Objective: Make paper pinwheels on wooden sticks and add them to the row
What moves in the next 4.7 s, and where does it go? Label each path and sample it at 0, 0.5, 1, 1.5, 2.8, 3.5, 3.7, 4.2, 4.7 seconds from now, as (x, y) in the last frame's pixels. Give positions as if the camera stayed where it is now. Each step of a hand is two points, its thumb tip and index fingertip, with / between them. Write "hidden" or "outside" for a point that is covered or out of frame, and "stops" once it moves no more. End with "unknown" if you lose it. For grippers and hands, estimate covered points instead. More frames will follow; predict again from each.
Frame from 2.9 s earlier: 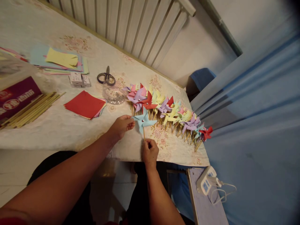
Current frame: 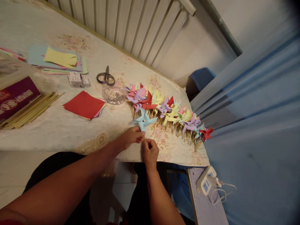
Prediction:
left hand: (146, 134)/(144, 135) (145, 131)/(142, 133) (142, 129)/(139, 130) (139, 125)/(137, 126) (146, 133)/(143, 135) (145, 132)/(141, 134) (145, 132)/(141, 134) (146, 137)/(144, 135) (146, 137)/(144, 135)

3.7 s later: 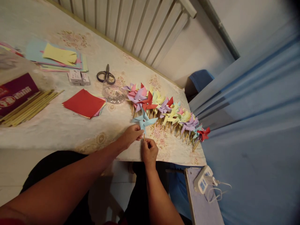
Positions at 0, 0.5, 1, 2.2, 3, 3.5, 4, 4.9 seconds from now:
left hand: (145, 132)/(141, 133) (146, 136)/(144, 134) (146, 137)/(144, 135) (147, 131)/(145, 129) (145, 124)/(145, 126) (145, 125)/(144, 126) (144, 124)/(144, 126) (135, 113)/(137, 119)

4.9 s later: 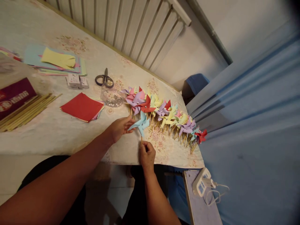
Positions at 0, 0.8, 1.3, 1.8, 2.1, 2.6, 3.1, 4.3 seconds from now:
light blue paper pinwheel on a wooden stick: (141, 124) (138, 125) (137, 125) (137, 125) (138, 124) (143, 124) (145, 123) (149, 127)
left hand: (133, 116)/(136, 122) (137, 121)/(134, 126) (137, 122)/(134, 126) (137, 122)/(135, 125) (138, 122)/(135, 125) (131, 118)/(132, 123) (141, 133)/(137, 134) (143, 145)/(140, 145)
right hand: (142, 144)/(140, 145) (141, 145)/(138, 146) (141, 145)/(138, 146) (141, 145)/(138, 146) (141, 145)/(138, 146) (143, 144)/(141, 145) (144, 143)/(142, 144) (155, 138)/(159, 131)

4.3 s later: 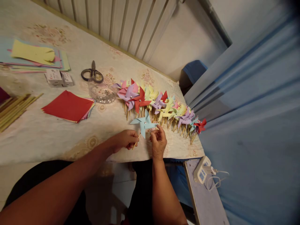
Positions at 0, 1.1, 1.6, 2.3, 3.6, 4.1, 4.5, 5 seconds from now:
light blue paper pinwheel on a wooden stick: (144, 122) (145, 126) (145, 126) (138, 113) (138, 118) (137, 115) (135, 115) (134, 115)
left hand: (140, 141)/(137, 142) (140, 144)/(137, 144) (140, 144)/(137, 144) (140, 132)/(136, 133) (109, 128)/(108, 130) (103, 130)/(99, 129) stops
right hand: (152, 133)/(156, 125) (149, 132)/(150, 132) (150, 132)/(149, 132) (139, 139)/(140, 139) (137, 137)/(136, 137) (136, 136)/(135, 135) stops

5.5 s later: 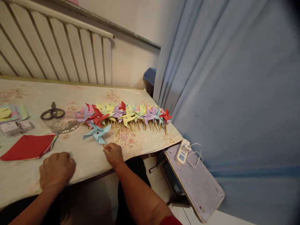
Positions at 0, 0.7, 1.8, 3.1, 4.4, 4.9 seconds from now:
light blue paper pinwheel on a wooden stick: (97, 133) (97, 133) (103, 130) (116, 119) stops
left hand: (70, 156)/(68, 158) (70, 156)/(68, 157) (69, 157)/(68, 158) (68, 159)/(68, 160) (68, 159)/(68, 160) (92, 148)/(94, 149)
right hand: (104, 151)/(103, 149) (104, 151)/(103, 149) (108, 149)/(107, 148) (118, 137)/(115, 138) stops

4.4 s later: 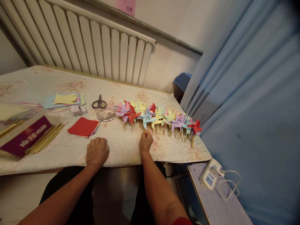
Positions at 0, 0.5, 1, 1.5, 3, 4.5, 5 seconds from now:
left hand: (105, 143)/(105, 144) (122, 139)/(123, 140) (132, 131)/(130, 132) (132, 129)/(130, 132) (129, 130)/(130, 133) stops

